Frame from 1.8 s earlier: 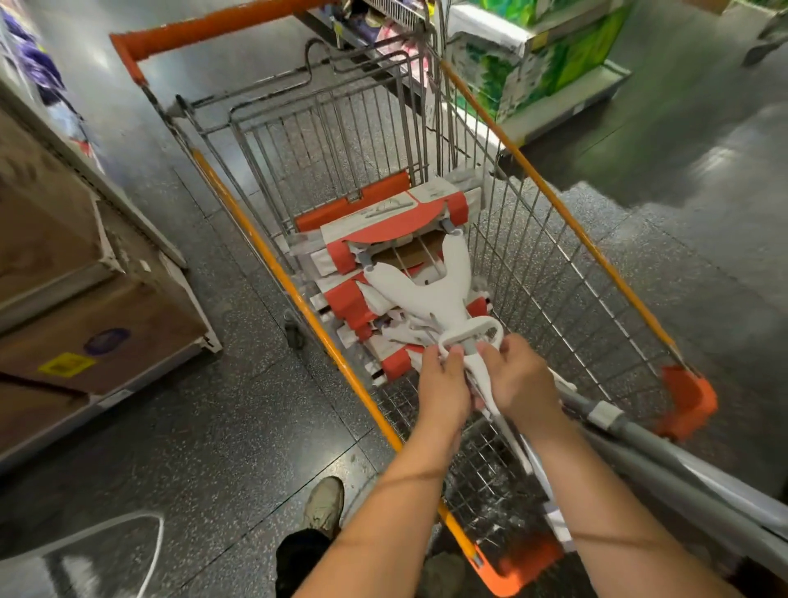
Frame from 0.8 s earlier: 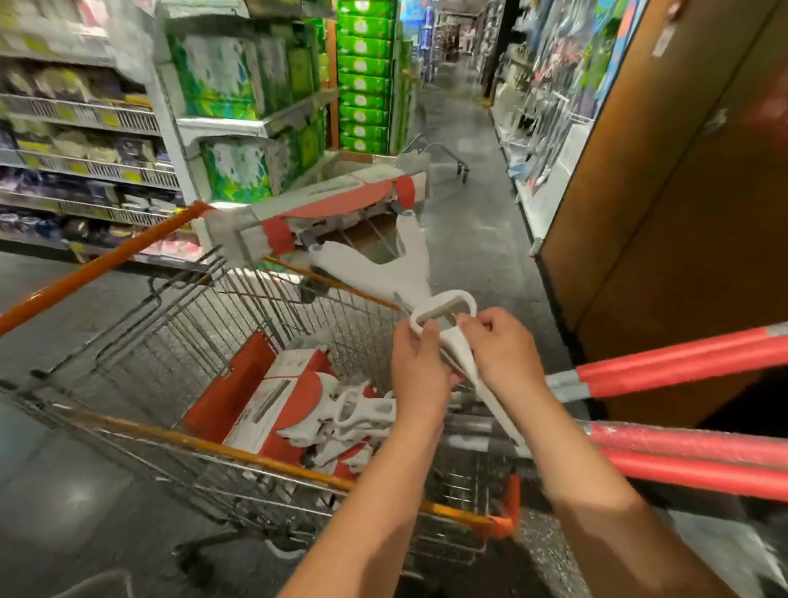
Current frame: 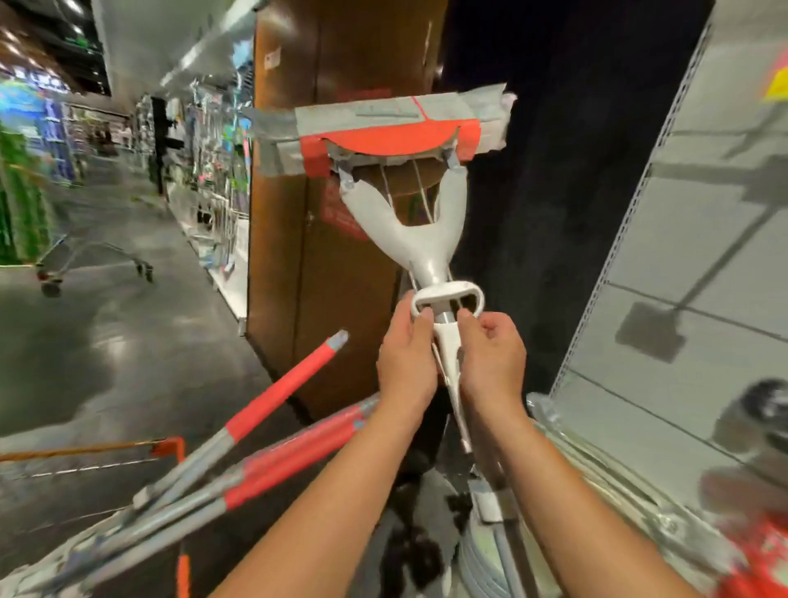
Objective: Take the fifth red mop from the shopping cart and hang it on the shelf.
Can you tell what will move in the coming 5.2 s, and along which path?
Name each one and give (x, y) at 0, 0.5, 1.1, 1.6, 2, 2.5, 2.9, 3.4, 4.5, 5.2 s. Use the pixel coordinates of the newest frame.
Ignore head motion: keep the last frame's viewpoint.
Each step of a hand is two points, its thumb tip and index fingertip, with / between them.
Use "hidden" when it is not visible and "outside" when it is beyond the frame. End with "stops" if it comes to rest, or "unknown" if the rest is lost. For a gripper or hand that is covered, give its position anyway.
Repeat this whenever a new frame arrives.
red mop with Y-shaped white neck: (447, 323) (494, 221) (573, 137) (616, 81) (674, 45) (710, 19) (729, 10) (728, 47) (706, 129) (693, 154)
left hand: (431, 306)/(436, 283) (479, 217)/(478, 192) (558, 131)/(559, 113) (600, 58)/(589, 35) (665, 16)/outside outside outside (731, 17)/(745, 2) (707, 138)/(719, 123) (640, 203)/(637, 198)
right hand: (466, 306)/(464, 325) (518, 219)/(515, 233) (594, 135)/(589, 145) (639, 58)/(628, 74) (708, 20)/(695, 37) outside/(734, 8) outside (757, 22)/(753, 36) (723, 135)/(722, 140) (665, 211)/(680, 210)

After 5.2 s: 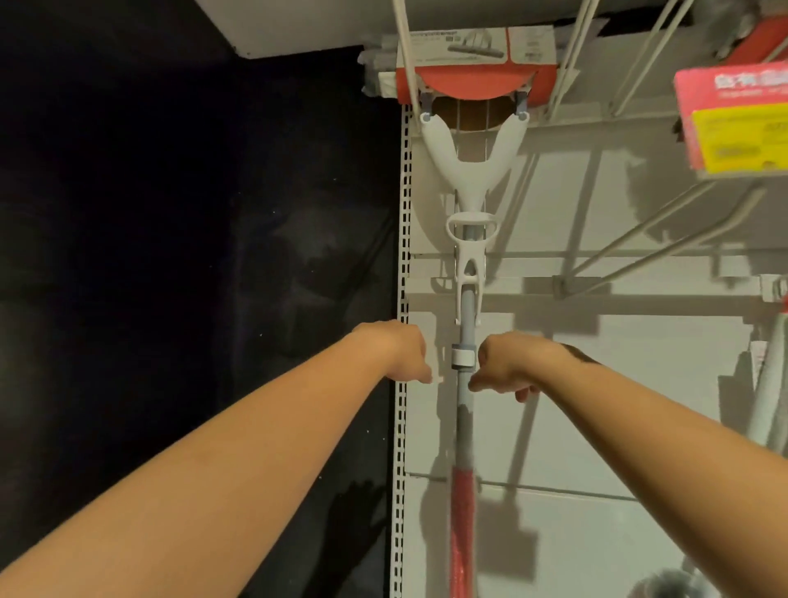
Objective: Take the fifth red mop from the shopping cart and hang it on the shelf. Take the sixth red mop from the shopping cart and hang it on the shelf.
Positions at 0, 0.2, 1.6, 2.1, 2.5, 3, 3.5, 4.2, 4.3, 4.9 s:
left hand: (433, 374)/(419, 360) (426, 410)/(404, 387) unknown
right hand: (472, 381)/(498, 380) (467, 413)/(497, 413) unknown

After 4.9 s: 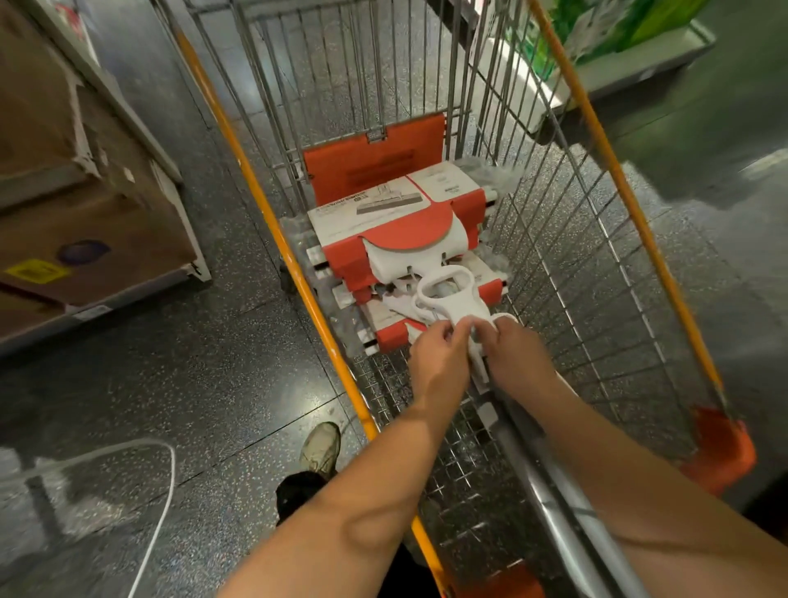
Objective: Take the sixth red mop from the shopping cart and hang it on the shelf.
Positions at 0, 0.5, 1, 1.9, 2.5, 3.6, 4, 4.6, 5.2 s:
red mop with wide white head: (473, 330) (517, 374) hidden hidden hidden hidden hidden hidden hidden
left hand: (467, 312)/(466, 339) (488, 323)/(484, 351) (524, 284)/(521, 307) (561, 410)/(534, 411) unknown
right hand: (482, 319)/(487, 333) (503, 327)/(506, 351) (558, 286)/(549, 336) (616, 449)/(559, 502) unknown

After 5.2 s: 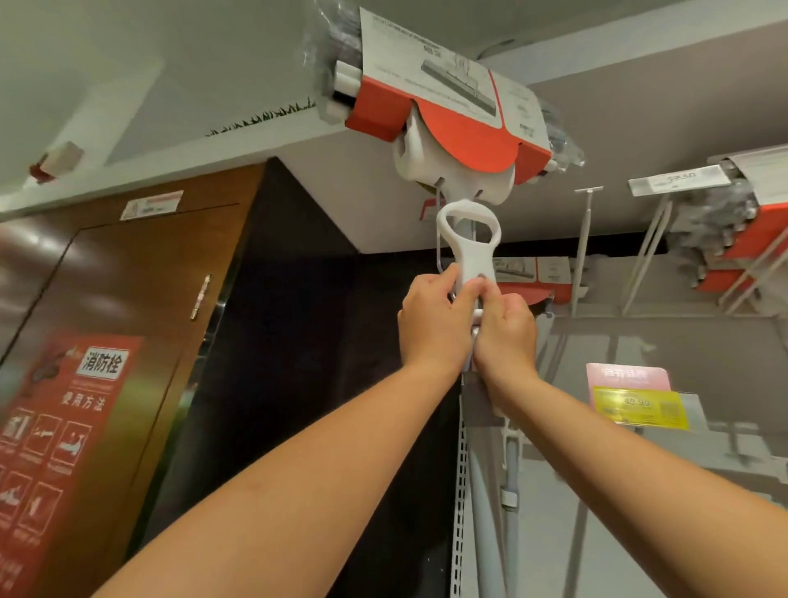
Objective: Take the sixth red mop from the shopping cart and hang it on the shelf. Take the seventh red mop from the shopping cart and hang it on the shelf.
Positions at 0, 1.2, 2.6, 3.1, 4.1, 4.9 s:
red mop with wide white head: (475, 284) (518, 317) (514, 370) (515, 410) (515, 410) hidden
left hand: (475, 274)/(470, 284) (522, 310)/(524, 316) (512, 377)/(511, 359) (481, 456)/(480, 446) outside unknown
right hand: (493, 271)/(477, 303) (529, 312)/(514, 327) (520, 372)/(524, 383) (515, 436)/(520, 417) outside unknown

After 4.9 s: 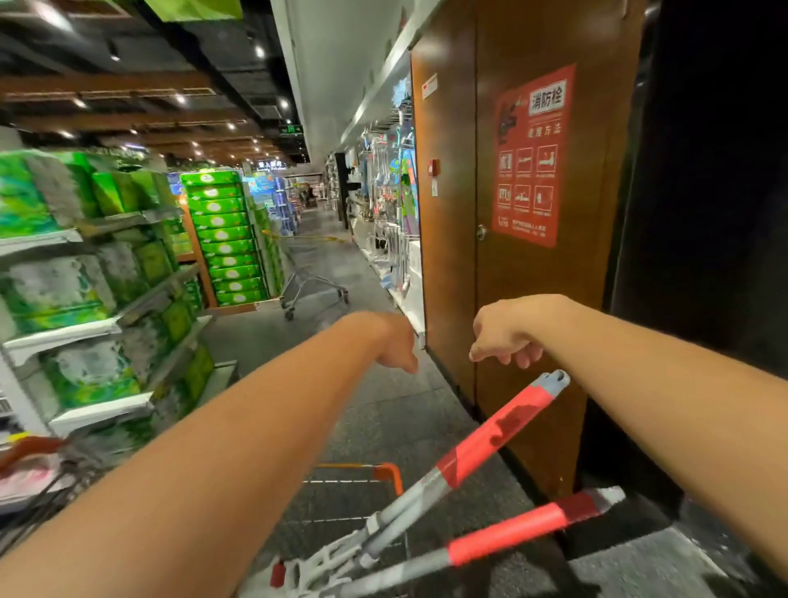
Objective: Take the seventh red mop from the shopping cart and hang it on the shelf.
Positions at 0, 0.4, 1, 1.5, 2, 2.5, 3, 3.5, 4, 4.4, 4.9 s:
red mop with narrow white head: (357, 587) (357, 587) (357, 587) (357, 587) (357, 587) outside outside (295, 596) (288, 523) (297, 444) (404, 390)
left hand: (419, 363)/(404, 346) (342, 425)/(323, 414) (263, 499)/(245, 512) (243, 585)/outside outside outside outside (267, 588)/outside (277, 526)/(270, 542) (266, 464)/(260, 472) (370, 433)/(361, 439)
right hand: (472, 353)/(494, 353) (390, 408)/(407, 409) (317, 486)/(328, 476) (271, 562)/(280, 550) outside/(276, 597) outside outside (266, 575)/(276, 582) (280, 511)/(290, 527) (271, 454)/(274, 471) (383, 423)/(379, 443)

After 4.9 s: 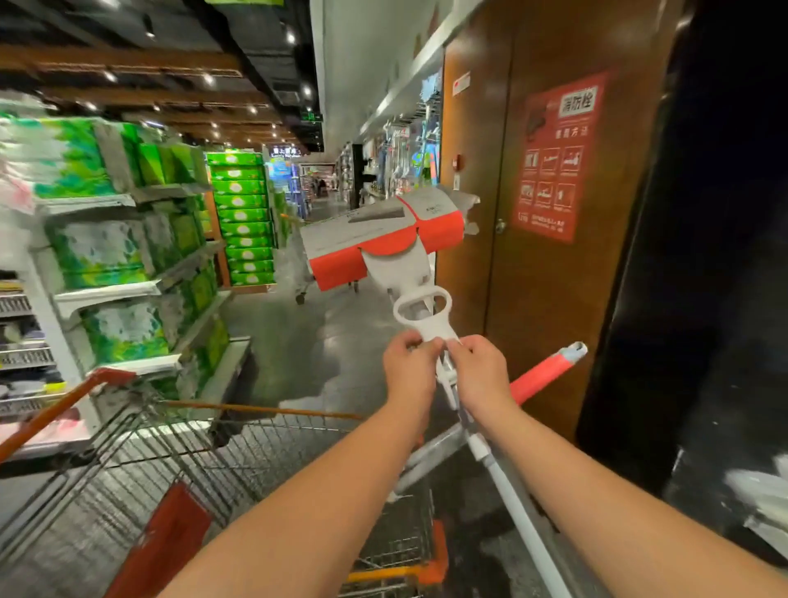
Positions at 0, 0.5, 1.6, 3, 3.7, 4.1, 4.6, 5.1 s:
red mop with narrow white head: (441, 345) (658, 313) outside outside outside outside outside outside
left hand: (441, 347)/(437, 346) (745, 316)/(747, 309) outside outside outside outside outside outside
right hand: (451, 340)/(446, 355) (775, 306)/(751, 314) outside outside outside outside outside outside

